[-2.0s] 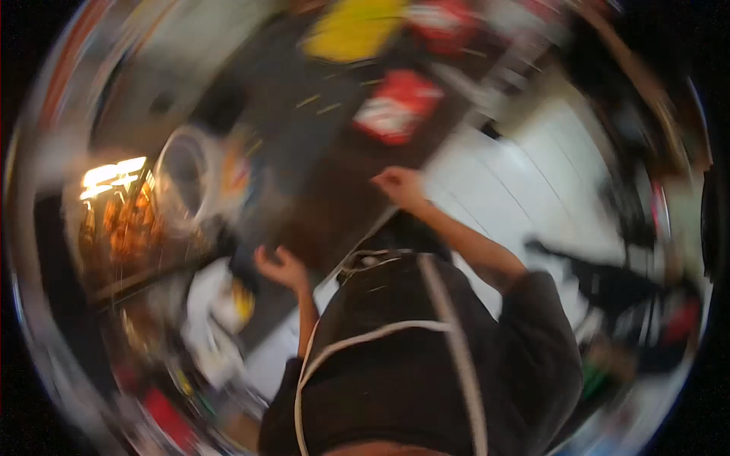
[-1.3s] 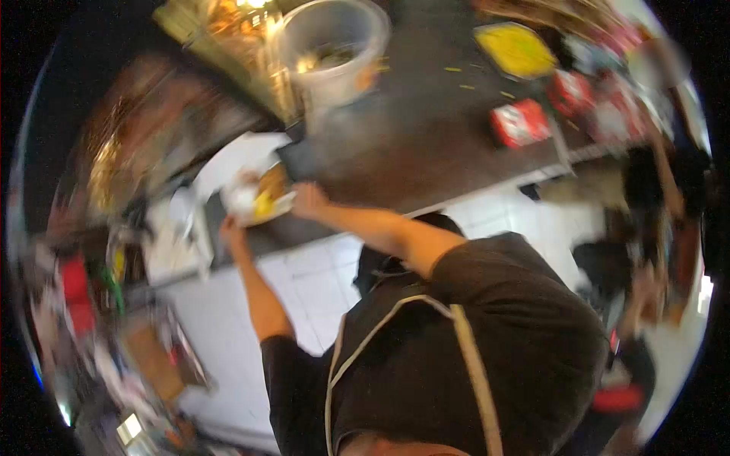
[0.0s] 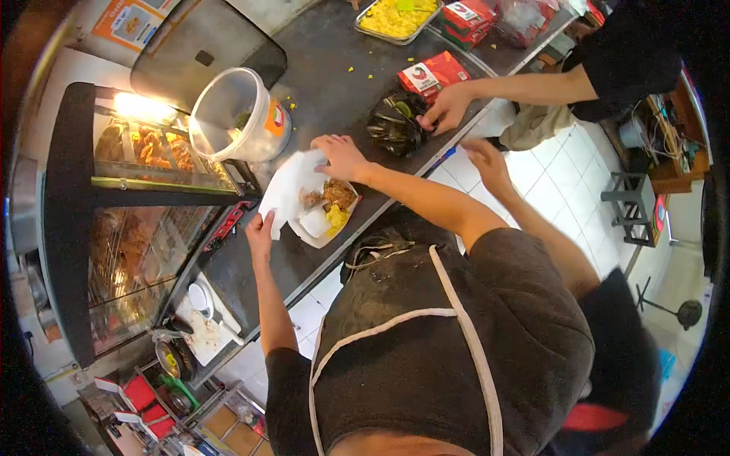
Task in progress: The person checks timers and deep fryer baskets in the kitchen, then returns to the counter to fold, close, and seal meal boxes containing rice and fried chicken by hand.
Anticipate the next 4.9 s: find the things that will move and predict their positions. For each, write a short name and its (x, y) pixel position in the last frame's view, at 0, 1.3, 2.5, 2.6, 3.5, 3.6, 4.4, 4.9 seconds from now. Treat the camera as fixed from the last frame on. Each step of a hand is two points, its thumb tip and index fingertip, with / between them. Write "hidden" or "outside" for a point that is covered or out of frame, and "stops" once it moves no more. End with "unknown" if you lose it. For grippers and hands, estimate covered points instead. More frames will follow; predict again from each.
red cardboard meal box: (319, 205) (322, 209) (330, 211) (333, 212) (298, 222) (296, 219) (291, 225) (296, 215)
left hand: (271, 215)/(267, 227) (266, 185)/(271, 189) (280, 196)/(280, 190) (278, 211)/(281, 204) (296, 227)/(284, 217) (288, 217)/(292, 219) (283, 218)/(279, 210) (291, 214)/(290, 209)
right hand: (318, 166)/(319, 148) (321, 160)/(315, 148) (319, 173)/(316, 171) (339, 171)/(329, 171) (345, 192)/(328, 176) (336, 187)/(328, 175) (322, 164)/(324, 169) (334, 166)/(330, 167)

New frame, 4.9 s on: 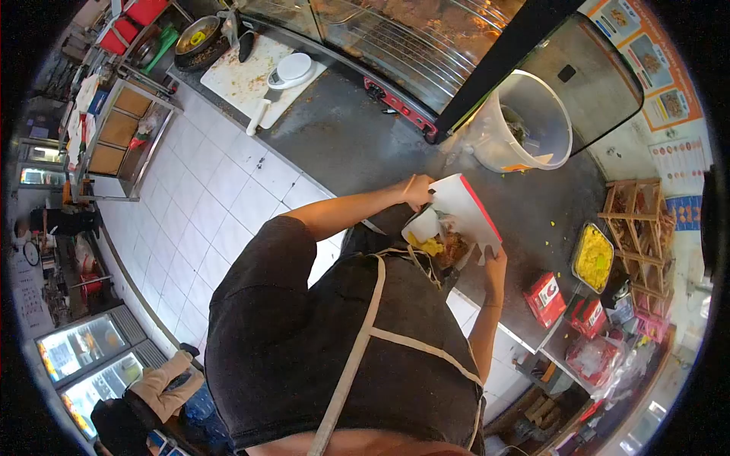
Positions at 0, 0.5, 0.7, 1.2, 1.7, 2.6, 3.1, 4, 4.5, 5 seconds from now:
red cardboard meal box: (453, 227) (442, 242) (443, 243) (451, 248) (449, 254) (455, 243) (475, 247) (532, 255) stops
left hand: (434, 197)/(435, 192) (419, 221)/(432, 207) (419, 245)/(437, 216) (435, 242)/(437, 219) (426, 255)/(434, 230) (419, 242)/(441, 234) (450, 255)/(468, 241) (525, 271)/(532, 256) (521, 269)/(527, 253) (519, 269)/(532, 251)
right hand: (489, 245)/(485, 239) (468, 261)/(474, 247) (457, 279)/(473, 247) (467, 264)/(479, 249) (455, 277)/(474, 259) (466, 279)/(469, 278) (474, 275)/(479, 273) (619, 303)/(616, 304) (609, 310)/(608, 309) (619, 310)/(616, 310)

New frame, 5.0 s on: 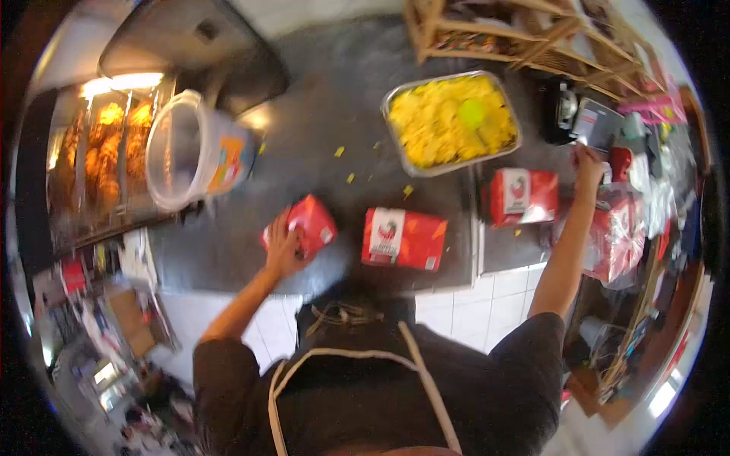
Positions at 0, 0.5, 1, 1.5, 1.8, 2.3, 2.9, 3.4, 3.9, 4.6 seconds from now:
red cardboard meal box: (302, 228) (289, 247) (285, 252) (288, 252) (288, 252) (287, 251) (291, 251) (314, 274) (408, 253) (515, 265)
red cardboard meal box: (404, 238) (404, 238) (404, 238) (404, 238) (404, 238) (404, 238) (404, 238) (404, 238) (445, 264) (494, 294)
piece of clear tape: hidden (300, 264) (298, 265) (316, 263) (302, 279) (303, 264) hidden hidden hidden hidden
left hand: (311, 251)/(301, 228) (296, 267)/(283, 248) (295, 273)/(280, 256) (294, 272)/(282, 255) (295, 272)/(283, 255) (294, 272)/(283, 255) (296, 270)/(280, 246) (306, 297)/(300, 263) (379, 258)/(359, 218) (491, 294)/(481, 256)
right hand: (577, 144)/(574, 146) (299, 271)/(301, 262) (299, 266)/(307, 266) (316, 265)/(323, 267) (305, 282)/(313, 284) (302, 265)/(310, 268) (314, 273)/(310, 267) (333, 270)/(354, 258) (433, 268)/(452, 252) (541, 274)/(542, 266)

